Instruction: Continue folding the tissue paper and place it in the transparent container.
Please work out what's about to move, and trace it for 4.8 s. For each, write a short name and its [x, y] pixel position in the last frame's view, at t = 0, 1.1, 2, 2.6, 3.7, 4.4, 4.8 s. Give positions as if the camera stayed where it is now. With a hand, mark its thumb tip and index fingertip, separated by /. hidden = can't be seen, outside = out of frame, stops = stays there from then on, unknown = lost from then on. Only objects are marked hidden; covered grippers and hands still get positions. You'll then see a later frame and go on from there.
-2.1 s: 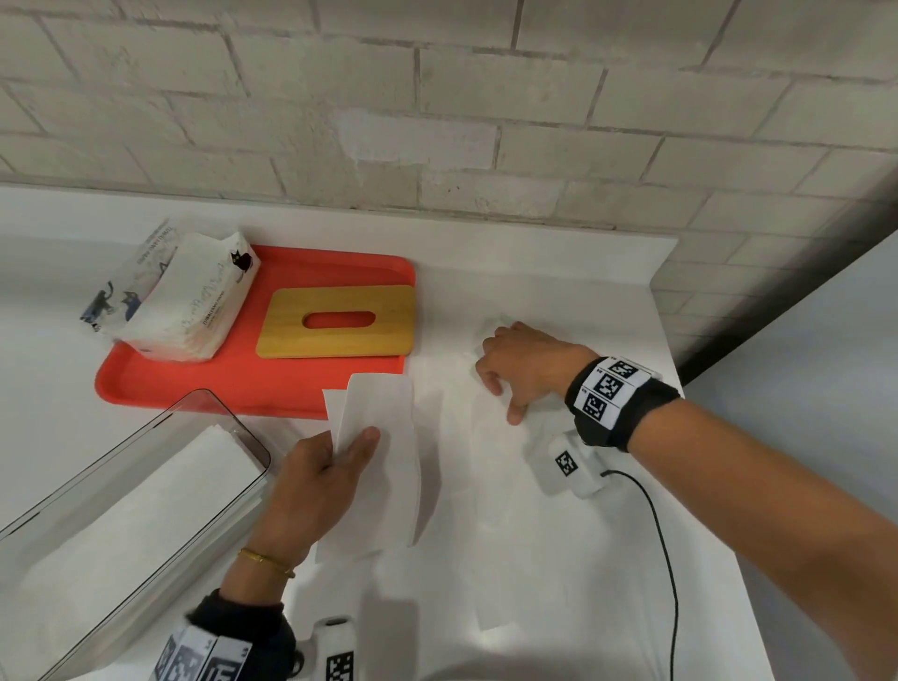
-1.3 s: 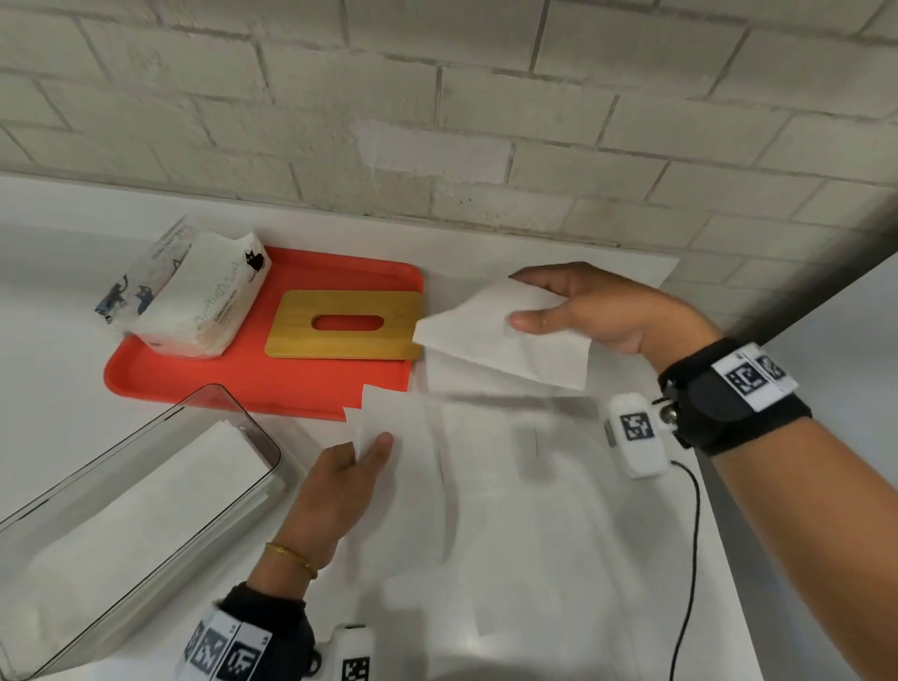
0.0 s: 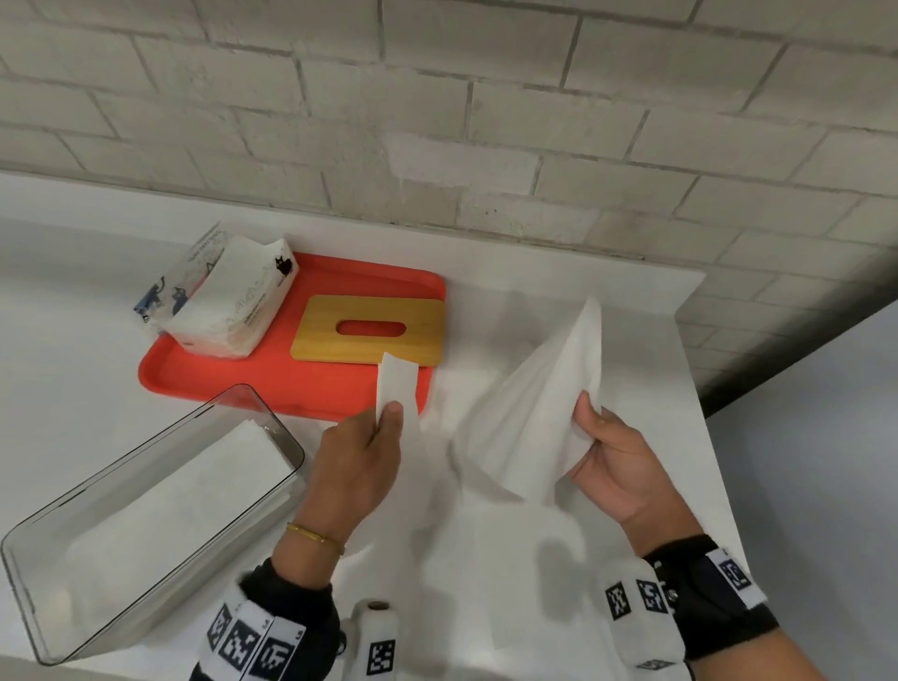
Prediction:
stack of folded white tissues: [398, 428] [451, 475] [449, 522] [445, 515] [416, 380] [494, 438] [506, 399]
white tissue sheet: hidden hidden [499, 402] [481, 393] [532, 387] hidden hidden
left hand: [395, 400]/[370, 446] [423, 421]/[446, 424] [439, 487]/[449, 480] [444, 470]/[449, 465] [388, 372]/[399, 354] [509, 433]/[479, 330] [470, 463]/[459, 441]
right hand: [575, 396]/[536, 383] [434, 481]/[430, 451] [528, 385]/[545, 352] [485, 398]/[503, 379] [554, 398]/[549, 365] [520, 348]/[498, 416] [542, 391]/[529, 370]

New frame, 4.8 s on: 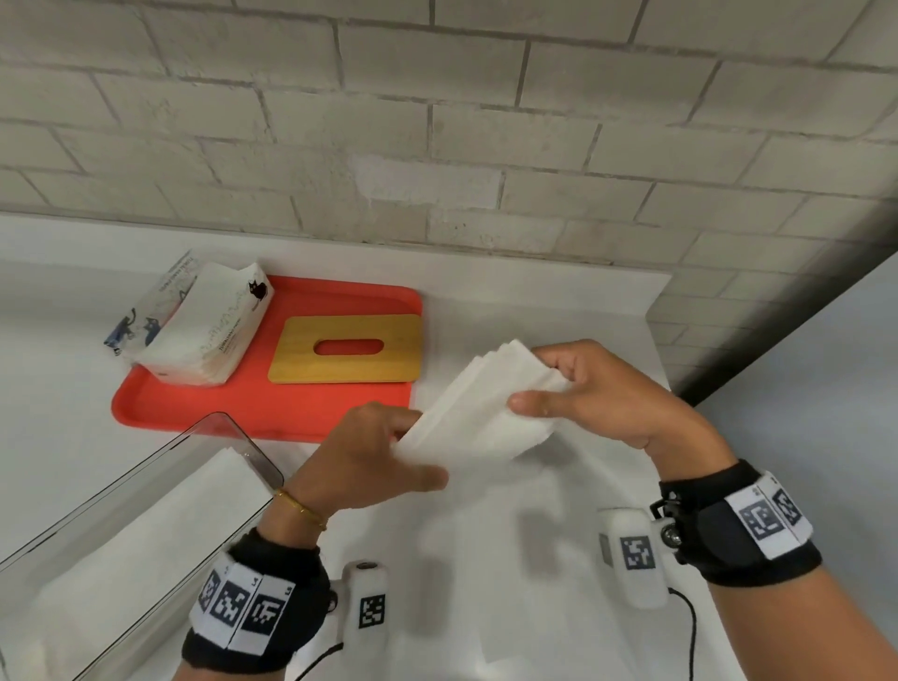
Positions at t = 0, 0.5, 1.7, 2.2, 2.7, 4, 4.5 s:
stack of folded white tissues: [480, 410] [493, 440] [477, 446] [477, 448] [480, 454] [412, 429] [393, 430]
left hand: [449, 476]/[438, 455] [449, 443]/[438, 440] [434, 465]/[427, 440] [429, 464]/[431, 445] [438, 467]/[432, 446] [390, 483]/[399, 488] [404, 463]/[402, 447]
right hand: [513, 400]/[501, 381] [516, 446]/[529, 436] [503, 467]/[513, 440] [504, 462]/[509, 442] [503, 467]/[505, 443] [396, 438]/[395, 403] [396, 473]/[392, 435]

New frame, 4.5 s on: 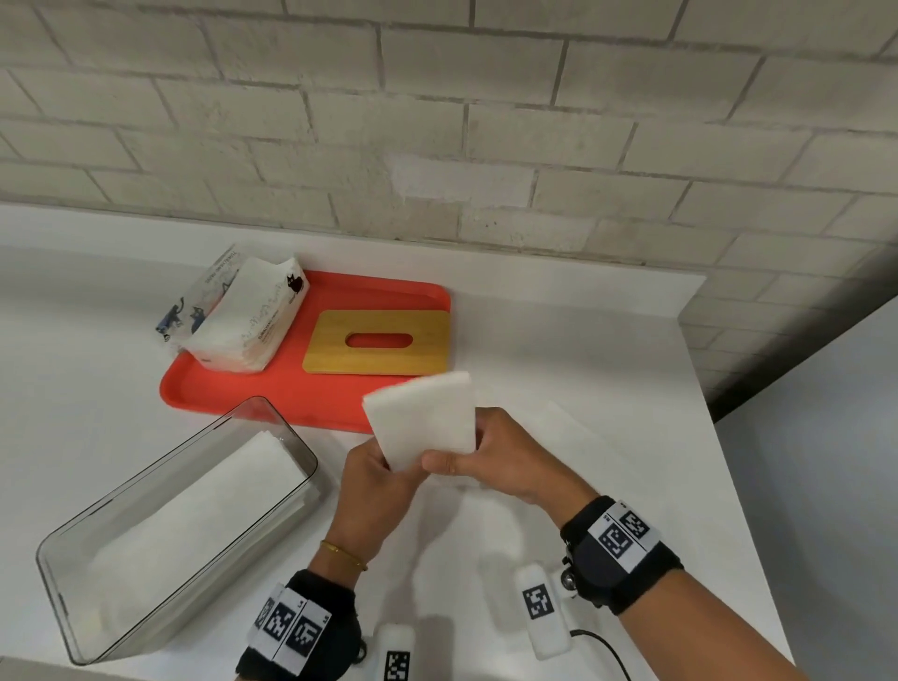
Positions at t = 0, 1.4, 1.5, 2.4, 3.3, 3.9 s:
stack of folded white tissues: [422, 418] [247, 503] [209, 494] [208, 518] [204, 520] [188, 529]
left hand: [432, 452]/[431, 436] [164, 539]/[167, 535] [122, 539]/[116, 532] [128, 570]/[110, 521] [175, 595]/[183, 541] [482, 522]/[470, 478]
right hand: [425, 460]/[421, 424] [310, 445]/[304, 455] [267, 447]/[253, 444] [266, 444]/[262, 444] [258, 463]/[239, 455] [582, 530]/[640, 483]

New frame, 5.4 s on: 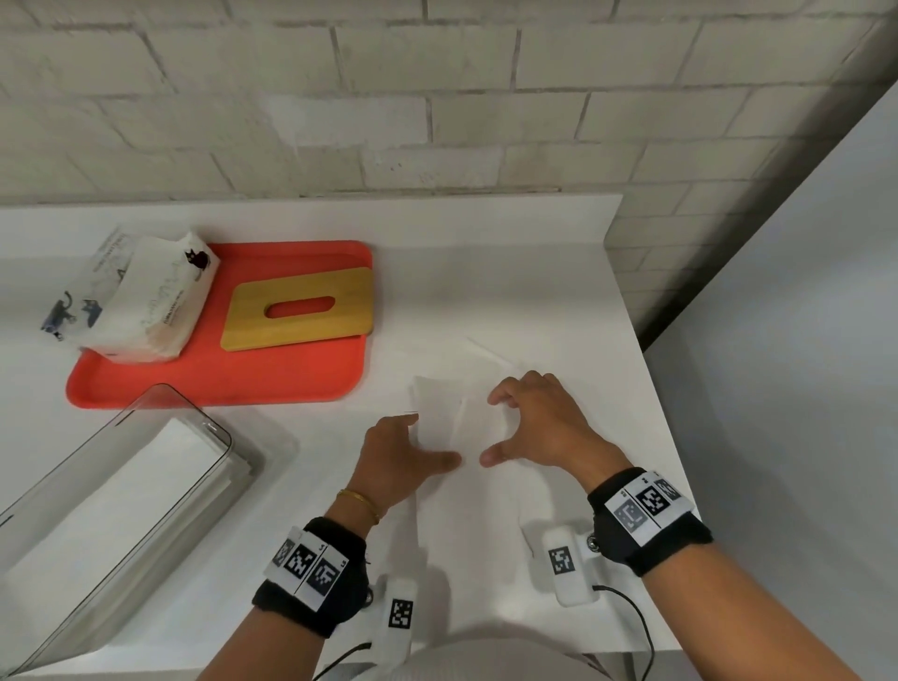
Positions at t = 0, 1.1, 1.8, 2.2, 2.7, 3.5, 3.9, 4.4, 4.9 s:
stack of folded white tissues: [452, 442] [414, 403] [418, 428] [376, 422] [355, 442] [351, 398] [391, 454] [429, 396] [415, 361]
white tissue sheet: hidden hidden hidden [487, 393] [491, 377] [447, 378] [421, 357] hidden hidden
left hand: [465, 459]/[449, 440] [404, 396]/[385, 454] [352, 360]/[419, 374] [374, 409]/[388, 406] [345, 411]/[378, 407] [339, 387]/[361, 371] [383, 412]/[403, 407] [402, 365]/[430, 363] [400, 376]/[376, 340]
right hand: [475, 461]/[490, 400] [446, 355]/[437, 349] [416, 392]/[432, 351] [464, 371]/[498, 328] [501, 407]/[516, 395] [429, 376]/[452, 333] [443, 388]/[455, 377] [447, 399]/[425, 380] [471, 388]/[478, 375]

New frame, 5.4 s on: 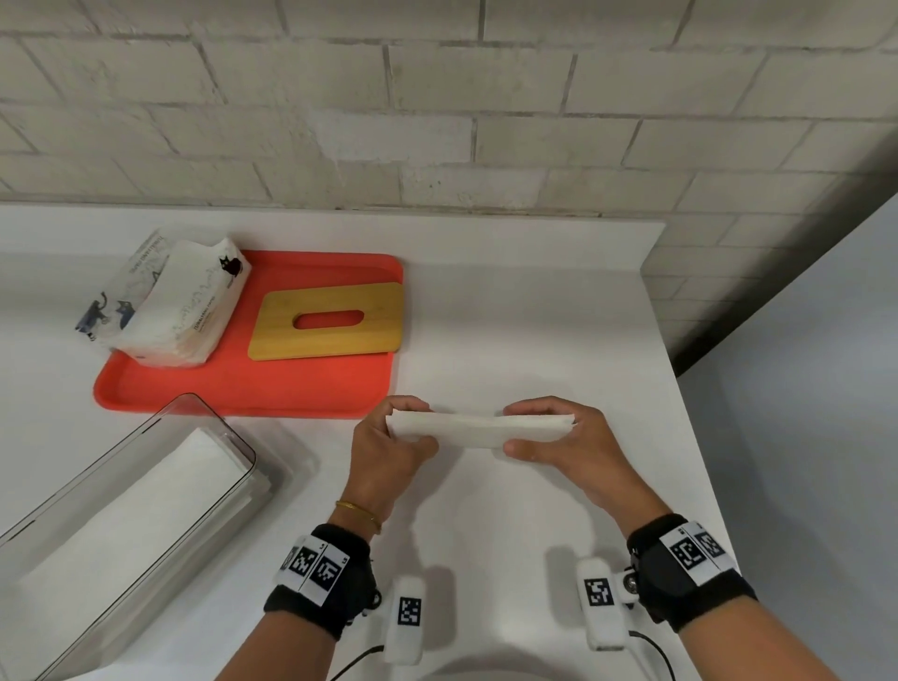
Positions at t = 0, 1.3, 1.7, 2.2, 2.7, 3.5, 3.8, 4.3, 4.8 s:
stack of folded white tissues: [480, 428] [486, 425] [486, 400] [466, 411] [472, 397] [474, 429] [475, 434] [359, 447] [75, 532]
left hand: [431, 449]/[428, 414] [434, 439]/[438, 427] [435, 440]/[428, 425] [471, 446]/[463, 422] [434, 409]/[424, 387] [447, 445]/[433, 422] [450, 450]/[436, 434] [303, 448]/[318, 457] [29, 578]/[1, 550]
right hand: [508, 453]/[512, 414] [517, 437]/[517, 418] [527, 399]/[530, 376] [467, 415]/[467, 396] [515, 422]/[523, 410] [503, 439]/[509, 426] [504, 443]/[507, 431] [423, 428]/[408, 422] [173, 477]/[162, 465]

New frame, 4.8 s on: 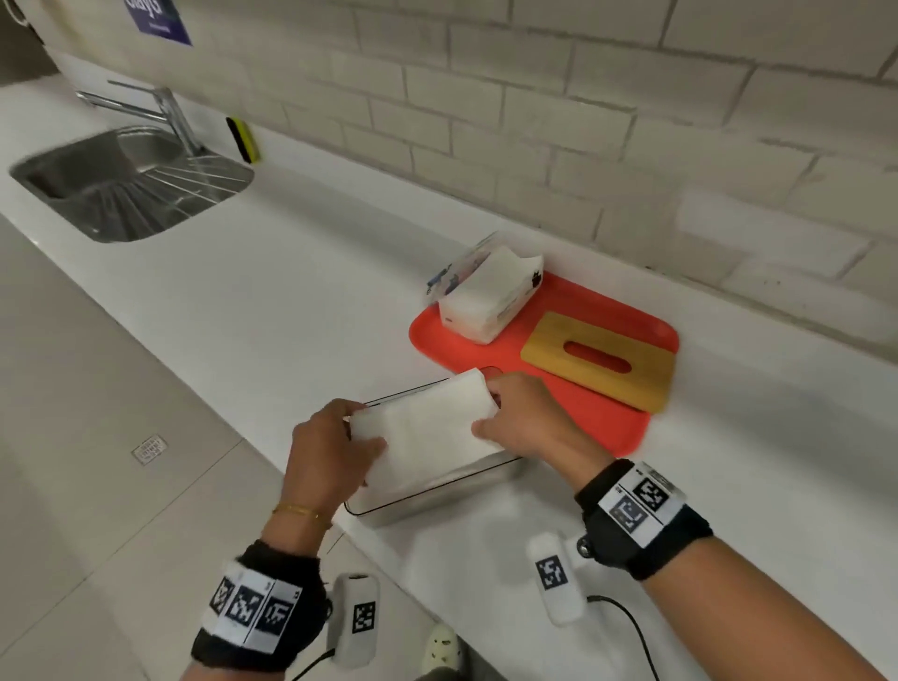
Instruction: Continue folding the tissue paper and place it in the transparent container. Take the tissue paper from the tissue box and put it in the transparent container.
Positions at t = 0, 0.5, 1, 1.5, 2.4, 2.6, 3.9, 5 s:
stack of folded white tissues: [424, 430] [436, 441] [434, 445] [427, 438] [689, 523] stops
transparent plastic container: [428, 449] [428, 449] [428, 449] [417, 436] [673, 516] [719, 532] [710, 531] [723, 506]
thick stack of white tissues: [491, 292] [491, 292] [491, 292] [491, 292] [491, 292] [491, 292] [524, 332] [630, 370]
left hand: [377, 441]/[369, 413] [378, 450]/[374, 410] [373, 451]/[370, 414] [422, 452]/[398, 489] [557, 455]/[549, 481] [601, 470]/[588, 489] [525, 353]/[495, 323] [640, 355]/[647, 330]
right hand: [479, 426]/[473, 413] [474, 430]/[492, 419] [484, 430]/[496, 426] [499, 425]/[485, 422] [792, 576]/[792, 598] [843, 595]/[839, 614] [778, 492]/[763, 482] [774, 405]/[731, 389]

